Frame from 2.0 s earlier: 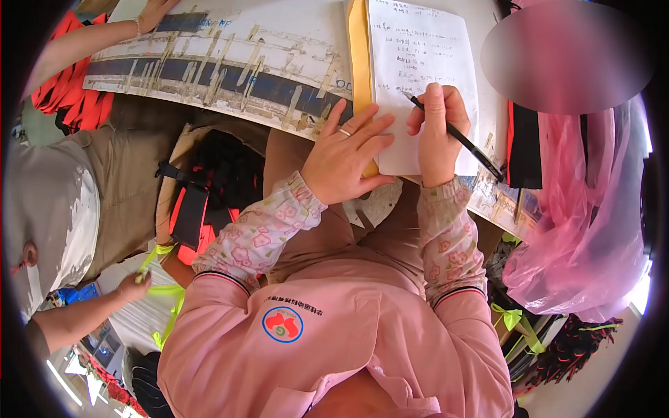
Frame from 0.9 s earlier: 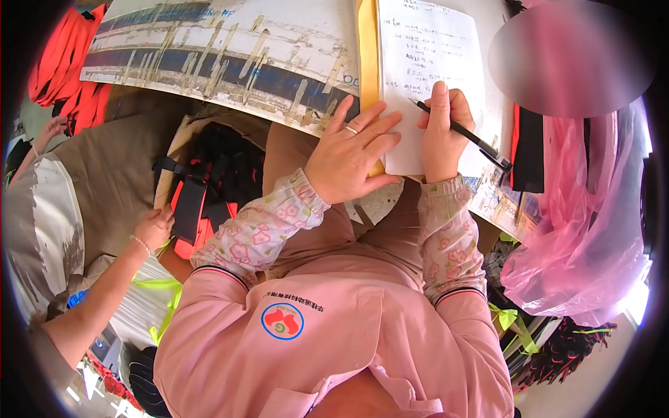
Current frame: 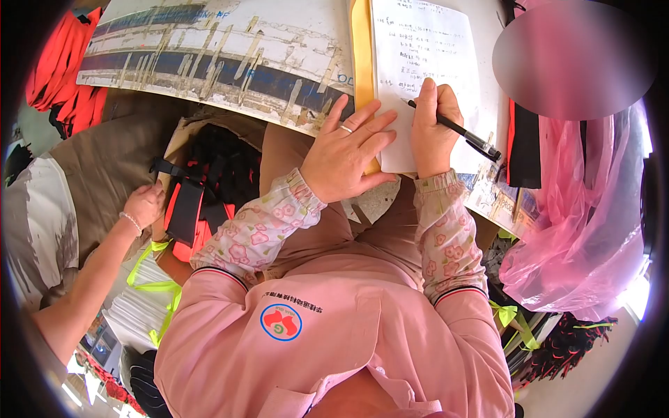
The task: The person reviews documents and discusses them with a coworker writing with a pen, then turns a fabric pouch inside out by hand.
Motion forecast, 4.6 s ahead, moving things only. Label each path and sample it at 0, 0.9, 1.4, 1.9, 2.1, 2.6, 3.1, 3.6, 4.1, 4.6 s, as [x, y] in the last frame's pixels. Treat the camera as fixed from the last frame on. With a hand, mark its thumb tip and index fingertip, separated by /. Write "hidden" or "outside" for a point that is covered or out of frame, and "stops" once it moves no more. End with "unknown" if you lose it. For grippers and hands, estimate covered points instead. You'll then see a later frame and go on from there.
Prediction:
right hand: [425, 80]/[425, 108] [426, 81]/[424, 108] [422, 82]/[423, 110] [418, 83]/[421, 110] [415, 83]/[418, 107] [407, 84]/[412, 106] [409, 83]/[412, 105] [411, 83]/[415, 106] stops

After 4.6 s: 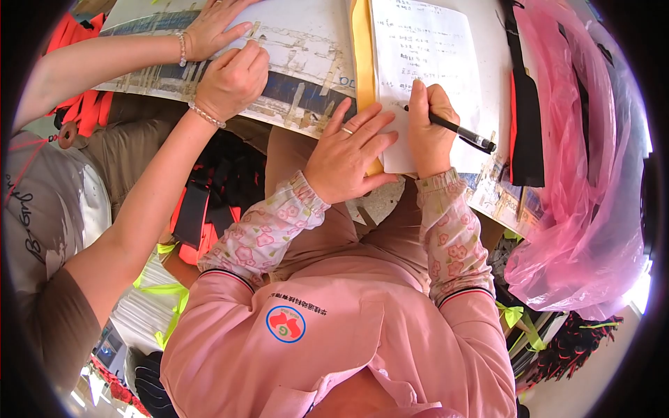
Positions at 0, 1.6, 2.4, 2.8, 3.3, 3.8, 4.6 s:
right hand: [413, 84]/[419, 109] [426, 84]/[426, 110] [423, 85]/[425, 109] [422, 85]/[424, 108] [424, 85]/[428, 113] stops

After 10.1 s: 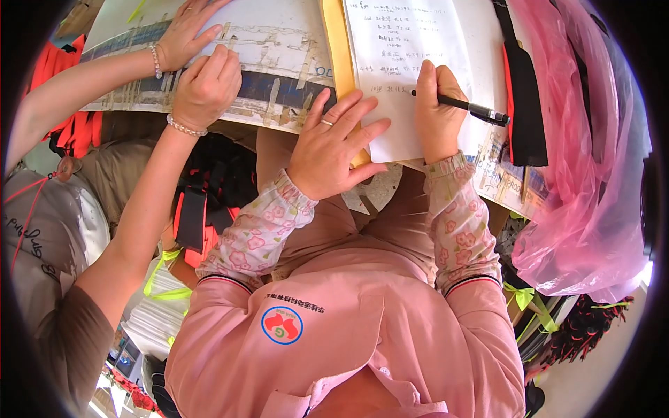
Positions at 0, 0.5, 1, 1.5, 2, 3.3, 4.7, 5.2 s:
black pen: [460, 104] [464, 106] [472, 106] [462, 104] [463, 114] [132, 91] stops
right hand: [424, 64]/[426, 91] [427, 63]/[430, 93] [438, 64]/[436, 96] [428, 66]/[431, 92] [435, 64]/[444, 77] [533, 161]/[547, 148] [503, 170]/[506, 160] [503, 170]/[504, 160]

